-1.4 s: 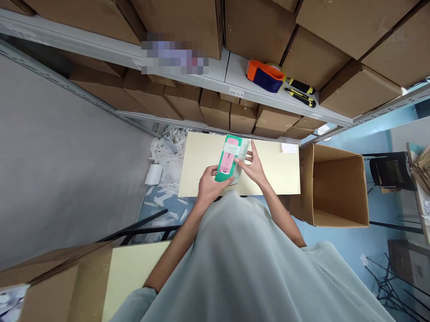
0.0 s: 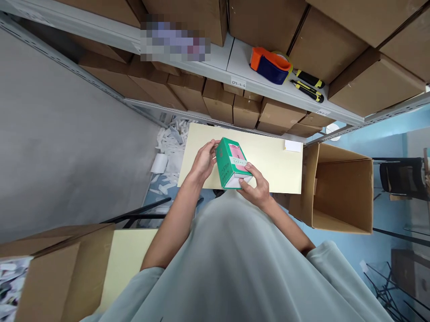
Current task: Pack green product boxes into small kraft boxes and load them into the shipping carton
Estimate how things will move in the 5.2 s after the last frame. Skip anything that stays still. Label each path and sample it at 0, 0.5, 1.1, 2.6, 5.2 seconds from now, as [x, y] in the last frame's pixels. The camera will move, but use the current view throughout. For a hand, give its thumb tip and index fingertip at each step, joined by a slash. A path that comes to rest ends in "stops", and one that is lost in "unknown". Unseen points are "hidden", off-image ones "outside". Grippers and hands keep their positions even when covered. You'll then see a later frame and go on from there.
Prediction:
green product box: [233, 163] [235, 158] [204, 150] [196, 139] [196, 139]
left hand: [215, 139]/[221, 142] [217, 143]/[217, 144] [200, 143]/[191, 131] [123, 257]/[123, 245] unknown
right hand: [232, 187]/[236, 180] [241, 174]/[247, 161] [201, 162]/[215, 157] [137, 236]/[140, 235] [140, 316]/[157, 255]

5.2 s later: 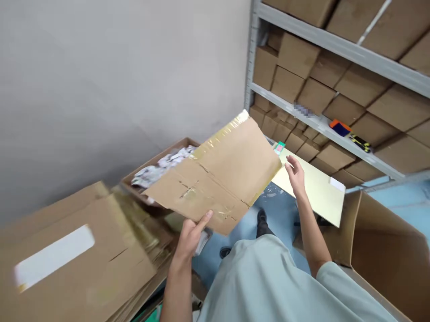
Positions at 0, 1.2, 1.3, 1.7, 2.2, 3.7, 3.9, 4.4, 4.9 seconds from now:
small kraft box: hidden [314, 162] [316, 159] [320, 155] [317, 157] [318, 155] [317, 156] [318, 155] [316, 159]
right hand: [284, 163]/[285, 156] [323, 182]/[319, 184] [330, 177]/[325, 181] [331, 172]/[327, 175] [318, 171]/[318, 170] [323, 171]/[323, 169] [324, 170]/[322, 172] [325, 168]/[322, 170] [323, 173]/[320, 175]

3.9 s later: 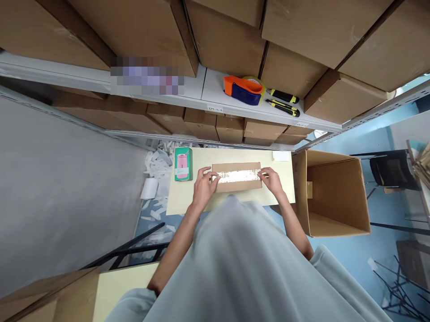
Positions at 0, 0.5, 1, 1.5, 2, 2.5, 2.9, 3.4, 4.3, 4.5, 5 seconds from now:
small kraft box: [236, 176] [236, 174] [239, 181] [233, 180] [232, 181] [214, 181] stops
orange and blue tape dispenser: [244, 89] [244, 89] [244, 89] [244, 89] [244, 89] [236, 89] [237, 95] [235, 167] [219, 191] [220, 191] [233, 201]
left hand: [219, 177]/[218, 177] [220, 174]/[215, 174] [222, 178]/[219, 179] [216, 182]/[215, 183] [218, 179]/[218, 178] [234, 108]/[241, 103] [229, 138]/[230, 133] [222, 186]/[225, 182] [195, 189]/[202, 187] [195, 192]/[198, 194] [192, 194]/[193, 194]
right hand: [258, 174]/[258, 176] [259, 171]/[257, 172] [260, 180]/[258, 179] [251, 181]/[251, 180] [252, 177]/[252, 175] [242, 100]/[245, 88] [239, 110]/[241, 100] [225, 183]/[227, 168] [233, 203]/[230, 191] [233, 204]/[231, 190] [237, 211]/[246, 205]

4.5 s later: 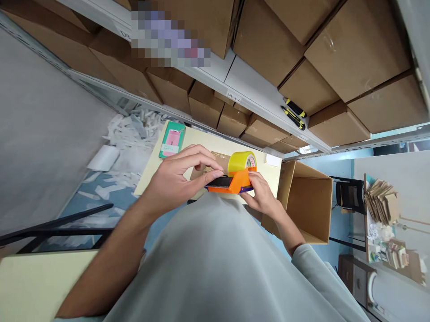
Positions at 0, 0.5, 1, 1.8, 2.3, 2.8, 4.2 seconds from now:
small kraft box: [218, 164] [218, 164] [218, 164] [218, 164] [218, 164] [218, 164] [247, 175]
orange and blue tape dispenser: [234, 177] [232, 192] [228, 178] [225, 176] [228, 176] [229, 180] [262, 180]
left hand: [222, 171]/[219, 174] [192, 175]/[191, 176] [200, 169]/[197, 173] [206, 170]/[202, 170] [209, 172]/[206, 173] [204, 174]/[204, 174] [212, 170]/[208, 161]
right hand: [235, 194]/[236, 180] [235, 202]/[242, 198] [227, 187]/[235, 184] [223, 182]/[231, 180] [223, 184]/[231, 184] [222, 187]/[230, 187] [260, 183]/[261, 182]

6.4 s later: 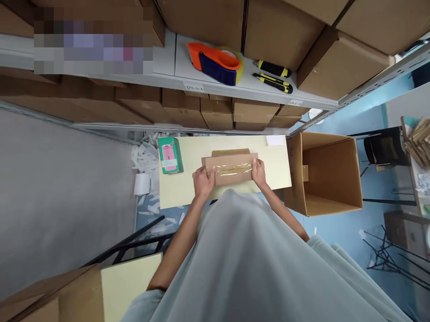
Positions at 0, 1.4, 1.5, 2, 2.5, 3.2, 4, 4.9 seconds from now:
small kraft box: [230, 168] [225, 163] [224, 162] [226, 161] [224, 161] [191, 197] outside outside
left hand: [214, 166]/[213, 171] [194, 168]/[197, 175] [193, 171]/[195, 175] [179, 173]/[175, 166] [178, 171]/[176, 162] [157, 233]/[158, 231] outside outside
right hand: [253, 159]/[252, 157] [255, 166]/[250, 169] [256, 165]/[253, 169] [259, 162]/[264, 158] [253, 160]/[256, 160] [226, 171]/[228, 172] outside/[90, 307] outside

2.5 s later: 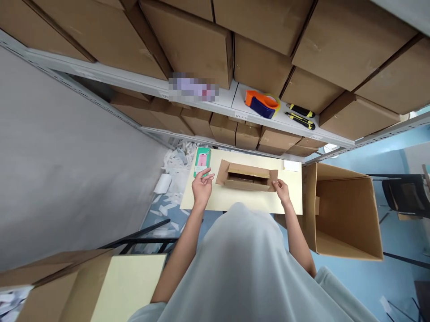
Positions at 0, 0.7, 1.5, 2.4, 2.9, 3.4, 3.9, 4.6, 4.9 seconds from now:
small kraft box: [247, 176] [216, 201] outside outside outside outside stops
left hand: [211, 177]/[211, 169] [182, 229]/[181, 228] outside outside outside outside outside outside outside
right hand: [272, 180]/[274, 181] [249, 185]/[248, 187] [79, 312]/[104, 290] outside outside outside outside outside outside

